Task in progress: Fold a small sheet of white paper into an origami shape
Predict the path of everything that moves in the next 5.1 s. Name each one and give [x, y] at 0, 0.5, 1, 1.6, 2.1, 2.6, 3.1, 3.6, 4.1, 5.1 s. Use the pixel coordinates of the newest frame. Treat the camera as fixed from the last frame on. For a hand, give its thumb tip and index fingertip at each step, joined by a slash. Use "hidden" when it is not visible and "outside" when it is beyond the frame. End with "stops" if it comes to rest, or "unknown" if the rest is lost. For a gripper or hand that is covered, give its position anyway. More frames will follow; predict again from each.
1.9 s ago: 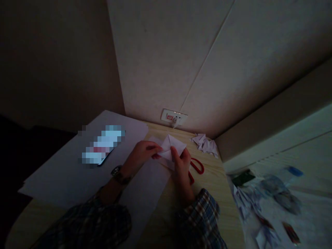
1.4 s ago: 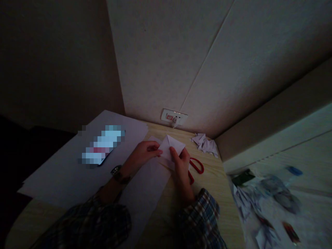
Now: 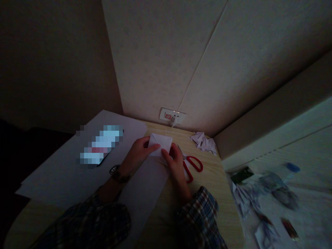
small folded white origami paper: [160, 146] [160, 146] [162, 149] [156, 144] [159, 148] [160, 151] [160, 153] [159, 149] [160, 149] [157, 150]
left hand: [162, 145]/[160, 143] [161, 146]/[156, 138] [162, 150]/[159, 141] [158, 144]/[153, 135] [161, 149]/[157, 138] [161, 152]/[159, 140] [161, 154]/[161, 143] [160, 149]/[157, 137] stops
right hand: [162, 150]/[163, 149] [164, 149]/[165, 151] [169, 147]/[170, 152] [164, 149]/[164, 154] [166, 148]/[167, 153] [169, 147]/[171, 155] [170, 147]/[171, 155] [167, 148]/[170, 155] stops

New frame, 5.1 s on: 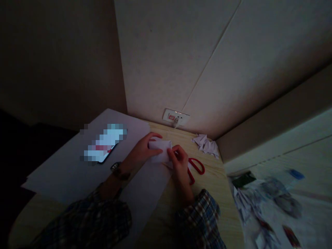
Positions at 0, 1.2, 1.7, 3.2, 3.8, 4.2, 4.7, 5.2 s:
small folded white origami paper: [160, 151] [161, 148] [162, 152] [167, 149] [170, 148] [167, 150] [164, 151] [167, 150]
left hand: [163, 151]/[161, 139] [163, 147]/[157, 136] [164, 152]/[160, 142] [167, 147]/[164, 147] [166, 150]/[164, 147] [165, 145]/[161, 145] [162, 141]/[160, 142] [166, 148]/[164, 148]
right hand: [168, 149]/[170, 156] [167, 149]/[167, 157] [170, 149]/[169, 158] [167, 150]/[167, 147] [169, 149]/[170, 146] [167, 150]/[167, 149] stops

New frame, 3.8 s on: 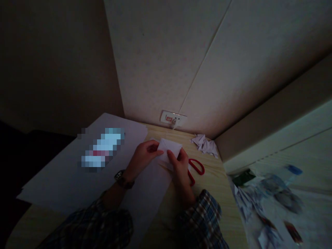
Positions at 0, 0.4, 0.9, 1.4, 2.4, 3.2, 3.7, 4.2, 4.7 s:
small folded white origami paper: [169, 150] [166, 152] [163, 154] [166, 152] [164, 150] [161, 147] [161, 146] [160, 147] [157, 147]
left hand: [165, 152]/[162, 149] [163, 147]/[159, 147] [160, 143]/[158, 145] [165, 150]/[162, 150] [167, 152]/[163, 148] [164, 148]/[161, 143] [163, 146]/[162, 141] [163, 148]/[160, 142] [160, 146]/[159, 143]

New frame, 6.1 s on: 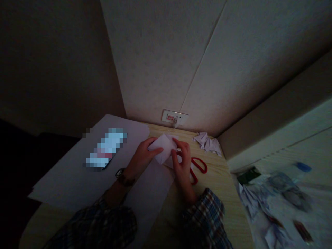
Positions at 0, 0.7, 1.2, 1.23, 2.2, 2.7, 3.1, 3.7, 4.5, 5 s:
left hand: [164, 148]/[163, 143] [166, 149]/[165, 144] [165, 147]/[161, 143] [165, 147]/[161, 143] [153, 133]/[157, 136] [166, 148]/[166, 144] [166, 151]/[165, 148] [164, 151]/[167, 148] [159, 144]/[164, 143] [157, 141]/[161, 138]
right hand: [173, 150]/[172, 139] [173, 150]/[167, 147] [168, 151]/[170, 144] [168, 150]/[170, 144] [172, 152]/[170, 150] [175, 151]/[168, 154] [172, 149]/[177, 139] [174, 150]/[174, 150] stops

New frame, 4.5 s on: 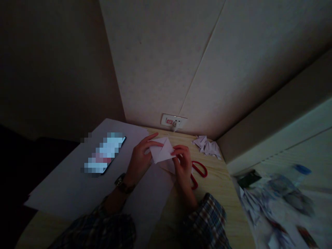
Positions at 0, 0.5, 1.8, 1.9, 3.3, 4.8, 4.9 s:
left hand: [159, 148]/[163, 147] [157, 145]/[160, 142] stops
right hand: [173, 155]/[173, 156] [175, 155]/[174, 155] [168, 151]/[166, 151] [168, 151]/[167, 148] [164, 154]/[166, 149] stops

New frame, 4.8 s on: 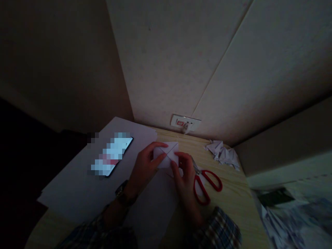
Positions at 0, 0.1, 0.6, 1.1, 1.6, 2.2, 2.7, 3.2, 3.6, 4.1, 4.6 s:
right hand: [173, 161]/[175, 156] [173, 161]/[175, 156] [174, 162]/[175, 156] [174, 162]/[175, 156] [174, 161]/[175, 156] [175, 161]/[175, 156] [175, 162]/[175, 156] [175, 161]/[175, 156] [174, 162]/[175, 156] [173, 161]/[175, 156] [181, 162]/[174, 156]

